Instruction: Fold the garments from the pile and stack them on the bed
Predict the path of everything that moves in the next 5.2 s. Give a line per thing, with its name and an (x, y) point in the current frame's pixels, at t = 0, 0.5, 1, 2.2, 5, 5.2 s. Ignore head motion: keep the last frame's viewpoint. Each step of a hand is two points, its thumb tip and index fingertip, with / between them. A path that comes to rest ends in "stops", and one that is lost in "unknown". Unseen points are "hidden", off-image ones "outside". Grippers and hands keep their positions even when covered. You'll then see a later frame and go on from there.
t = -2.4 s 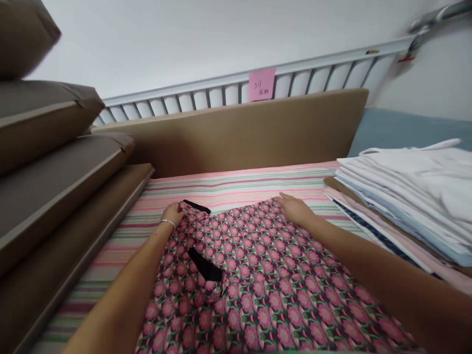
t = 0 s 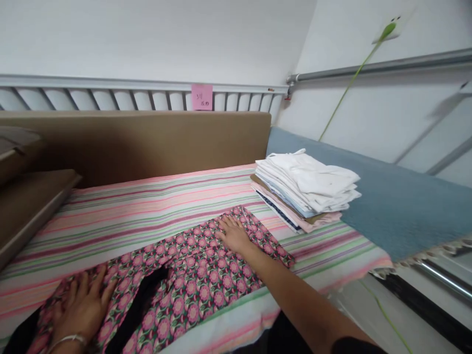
pink floral top with black trim: (181, 280) (192, 279) (193, 278) (194, 279) (101, 329) (134, 305)
right hand: (218, 231)/(220, 218) (236, 224)/(236, 213) unknown

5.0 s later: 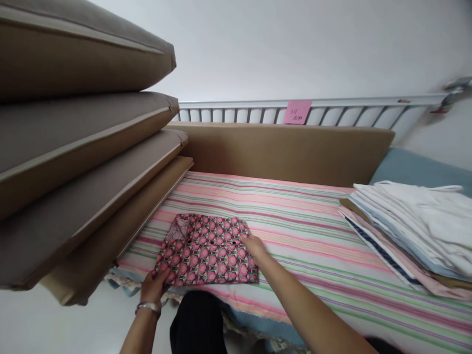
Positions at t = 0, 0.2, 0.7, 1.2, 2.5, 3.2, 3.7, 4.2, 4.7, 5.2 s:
pink floral top with black trim: (209, 252) (228, 250) (292, 262) (285, 264) (282, 261) (287, 261) (288, 261) (286, 264) (289, 260) (290, 262)
left hand: (170, 267)/(165, 266) (192, 266)/(186, 263) (243, 255)/(237, 259) (237, 248)/(235, 251) (243, 238)/(240, 241) (252, 243)/(254, 242) (269, 244)/(265, 233) (271, 250)/(263, 235) (269, 270)/(266, 248) (246, 285)/(258, 264)
right hand: (240, 235)/(239, 234) (262, 232)/(260, 233) (333, 250)/(331, 240) (307, 252)/(306, 240) (308, 255)/(305, 242) (304, 259)/(301, 246) (316, 246)/(310, 237) (314, 242)/(314, 234) (355, 279)/(336, 259) (346, 278)/(321, 262)

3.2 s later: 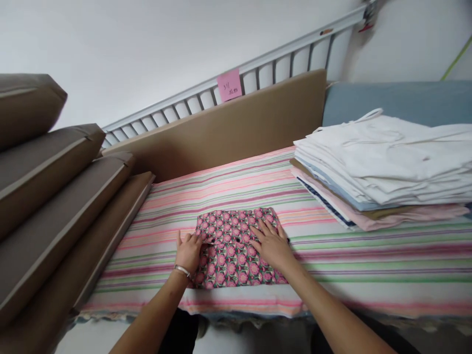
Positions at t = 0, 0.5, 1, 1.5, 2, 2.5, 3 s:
pink floral top with black trim: (237, 248) (235, 249) (238, 251) (236, 247) (237, 249) (230, 249) (211, 276)
left hand: (199, 243)/(205, 241) (218, 238)/(217, 227) (225, 241)/(219, 228) (218, 264)/(215, 243) (201, 286)/(211, 261) (197, 278)/(207, 259) (146, 236)/(147, 233)
right hand: (251, 240)/(251, 227) (252, 226)/(251, 217) (259, 220)/(263, 210) (297, 244)/(281, 229) (288, 246)/(265, 238) (266, 237)/(249, 237) (240, 225)/(237, 225)

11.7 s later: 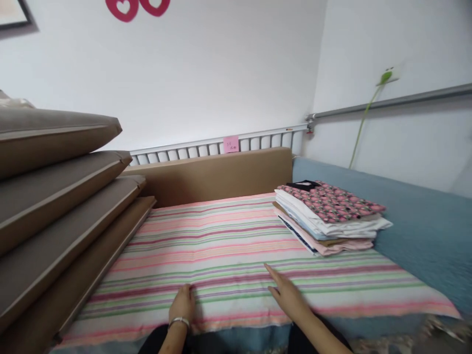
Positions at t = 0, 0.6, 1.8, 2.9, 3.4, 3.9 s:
left hand: (190, 293)/(192, 286) (198, 264)/(188, 248) (199, 251)/(190, 237) unknown
right hand: (271, 288)/(262, 265) (248, 252)/(250, 232) (245, 255)/(245, 234) (229, 279)/(229, 258) unknown

